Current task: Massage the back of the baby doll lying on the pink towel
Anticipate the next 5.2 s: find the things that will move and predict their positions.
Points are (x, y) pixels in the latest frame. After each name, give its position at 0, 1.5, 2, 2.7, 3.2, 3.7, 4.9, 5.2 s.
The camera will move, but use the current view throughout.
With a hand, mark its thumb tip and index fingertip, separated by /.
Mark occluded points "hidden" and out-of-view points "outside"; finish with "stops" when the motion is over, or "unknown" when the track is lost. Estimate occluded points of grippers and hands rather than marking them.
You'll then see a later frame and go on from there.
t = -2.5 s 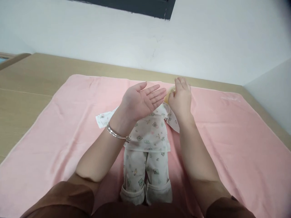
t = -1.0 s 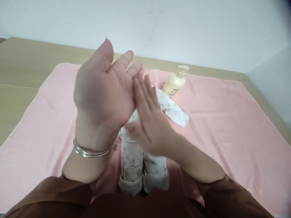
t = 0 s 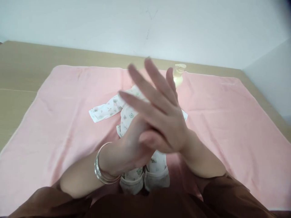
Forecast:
baby doll in white patterned pajamas: (131, 118) (140, 124) (141, 124) (143, 123) stops
right hand: (139, 134)/(116, 98) (141, 113)/(137, 101) (139, 106)/(138, 93) (143, 94)/(144, 88) (144, 101)/(148, 93) (144, 101)/(147, 95) (144, 96)/(149, 87) (145, 102)/(149, 92)

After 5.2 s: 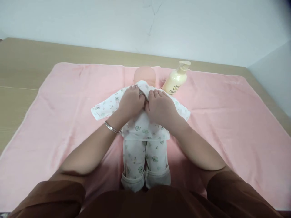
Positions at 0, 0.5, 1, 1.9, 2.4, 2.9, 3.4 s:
right hand: (147, 100)/(151, 90) (147, 97)/(151, 91) (146, 95)/(151, 89) (147, 92)/(150, 90) (146, 98)/(149, 98) (146, 103)/(153, 93) (143, 103)/(147, 90)

